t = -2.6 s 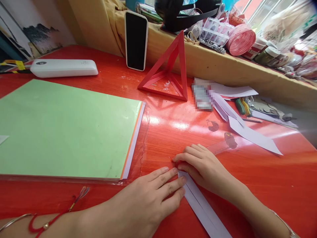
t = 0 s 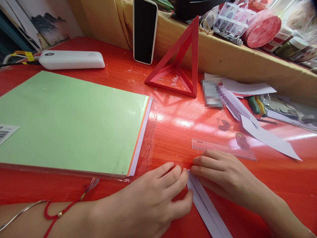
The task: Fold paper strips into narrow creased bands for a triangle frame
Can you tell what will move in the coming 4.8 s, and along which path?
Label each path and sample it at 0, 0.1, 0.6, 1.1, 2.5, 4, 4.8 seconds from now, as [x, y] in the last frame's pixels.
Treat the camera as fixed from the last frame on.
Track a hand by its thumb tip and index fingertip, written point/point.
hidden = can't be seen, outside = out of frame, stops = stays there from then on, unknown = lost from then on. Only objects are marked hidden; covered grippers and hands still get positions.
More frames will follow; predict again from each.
folded lavender paper strip: [210, 213] [210, 214] [211, 213] [209, 213] [211, 214] [207, 216] [216, 216]
clear plastic ruler: [223, 149] [223, 149] [223, 149] [223, 154] [233, 183] [222, 158] [227, 158]
right hand: [195, 173]/[192, 177] [197, 172]/[192, 176] [204, 155]/[195, 150] [205, 149]/[203, 148] [215, 158]/[211, 142] [191, 164]/[184, 165] [196, 146]/[187, 137]

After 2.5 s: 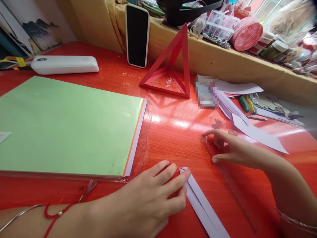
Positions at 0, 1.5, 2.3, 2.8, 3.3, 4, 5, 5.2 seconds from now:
folded lavender paper strip: [205, 209] [201, 211] [209, 211] [224, 205] [225, 200] [194, 160] [197, 161] [198, 160]
clear plastic ruler: [226, 178] [214, 155] [218, 155] [220, 152] stops
left hand: [175, 209]/[184, 194] [176, 210]/[185, 197] [171, 206]/[186, 192] [169, 201]/[185, 190] [164, 195]/[197, 192] [173, 188]/[181, 187] [169, 176]/[173, 185] [164, 170]/[174, 179]
right hand: [208, 156]/[204, 141] [185, 163]/[179, 164] [189, 145]/[181, 137] [191, 161]/[182, 157] [200, 151]/[201, 155] [221, 128]/[228, 133] [179, 185]/[171, 189] [175, 187]/[169, 187]

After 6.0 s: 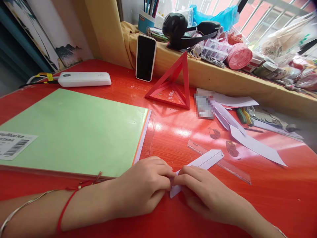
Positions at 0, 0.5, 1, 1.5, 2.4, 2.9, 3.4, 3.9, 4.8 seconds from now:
left hand: [165, 182]/[172, 195] [159, 198]/[165, 202] [163, 199]/[166, 183] [160, 195]/[166, 189] [158, 198]/[165, 191] [165, 197]/[173, 186] [165, 200]/[175, 187] [169, 202]/[177, 192] [165, 195]/[172, 195]
right hand: [191, 190]/[173, 189] [184, 191]/[182, 200] [187, 189]/[184, 198] [182, 178]/[183, 189] [178, 171]/[182, 182] [179, 172]/[184, 179] stops

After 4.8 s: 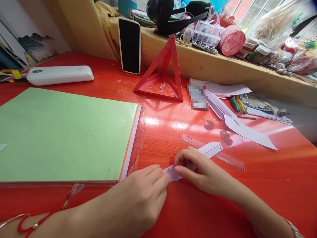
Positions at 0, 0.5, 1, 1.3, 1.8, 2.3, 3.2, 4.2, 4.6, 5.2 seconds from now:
folded lavender paper strip: [193, 161] [191, 160] [191, 158] [192, 158] [193, 158] [193, 158] [192, 159] [196, 164] [202, 186] [199, 185]
left hand: [159, 193]/[167, 191] [156, 191]/[165, 189] [156, 186]/[167, 193] [153, 182]/[170, 183] [162, 184]/[173, 185] [162, 186]/[171, 187] [158, 193]/[166, 196] [159, 180]/[167, 178] [164, 201]/[180, 182] [167, 205]/[180, 180]
right hand: [174, 168]/[178, 173] [175, 176]/[171, 184] [172, 176]/[165, 181] [173, 176]/[166, 179] [175, 169]/[169, 171] [175, 172]/[169, 171] [187, 177]/[175, 171] [197, 175]/[177, 167] [186, 161]/[176, 158] [174, 149]/[168, 153]

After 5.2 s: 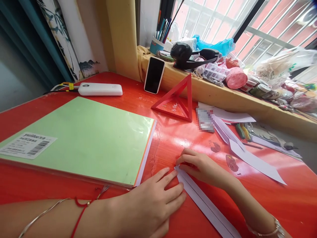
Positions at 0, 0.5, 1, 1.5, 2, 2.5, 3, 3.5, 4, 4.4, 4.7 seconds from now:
folded lavender paper strip: [207, 205] [198, 204] [199, 205] [199, 204] [202, 207] [203, 209] [206, 211] [202, 208] stops
clear plastic ruler: [221, 175] [221, 175] [221, 175] [221, 175] [221, 175] [221, 175] [221, 175] [217, 173] [216, 180] [214, 190] [211, 191]
left hand: [174, 220]/[188, 197] [172, 219]/[186, 199] [173, 220]/[187, 199] [172, 217]/[182, 199] [173, 216]/[187, 197] [173, 217]/[185, 198] [173, 217]/[181, 201] [170, 216]/[185, 201] [171, 215]/[187, 195] [172, 216]/[181, 198] [171, 216]/[186, 195]
right hand: [183, 165]/[177, 168] [185, 163]/[185, 171] [186, 168]/[182, 167] [184, 167]/[181, 173] [188, 169]/[179, 163] [186, 177]/[175, 172] [186, 174]/[179, 173] [194, 164]/[192, 155] [201, 165]/[205, 168] [200, 174]/[198, 151] [201, 174]/[205, 158]

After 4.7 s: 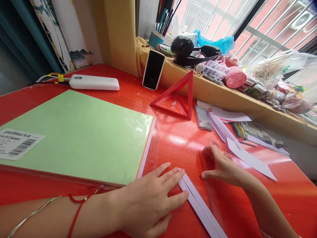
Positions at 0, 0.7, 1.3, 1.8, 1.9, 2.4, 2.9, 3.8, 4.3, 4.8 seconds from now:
folded lavender paper strip: [202, 208] [196, 215] [195, 216] [197, 219] [197, 220] [194, 218] [196, 217] [197, 219] stops
clear plastic ruler: [210, 188] [217, 175] [214, 171] [215, 174] [216, 174] [216, 174] [220, 172] [225, 175] stops
left hand: [173, 216]/[187, 194] [175, 223]/[185, 208] [174, 225]/[184, 208] [173, 224]/[185, 208] [173, 223]/[184, 208] [174, 225]/[184, 211] [175, 224]/[186, 210] [172, 222]/[184, 210] [171, 224]/[186, 209] [171, 223]/[186, 209]
right hand: [201, 172]/[204, 157] [189, 174]/[184, 174] [186, 174]/[182, 174] [185, 171]/[181, 173] [184, 170]/[181, 172] [190, 179]/[182, 176] [195, 163]/[190, 155] [188, 175]/[187, 179] [190, 176]/[186, 182] [191, 177]/[185, 181]

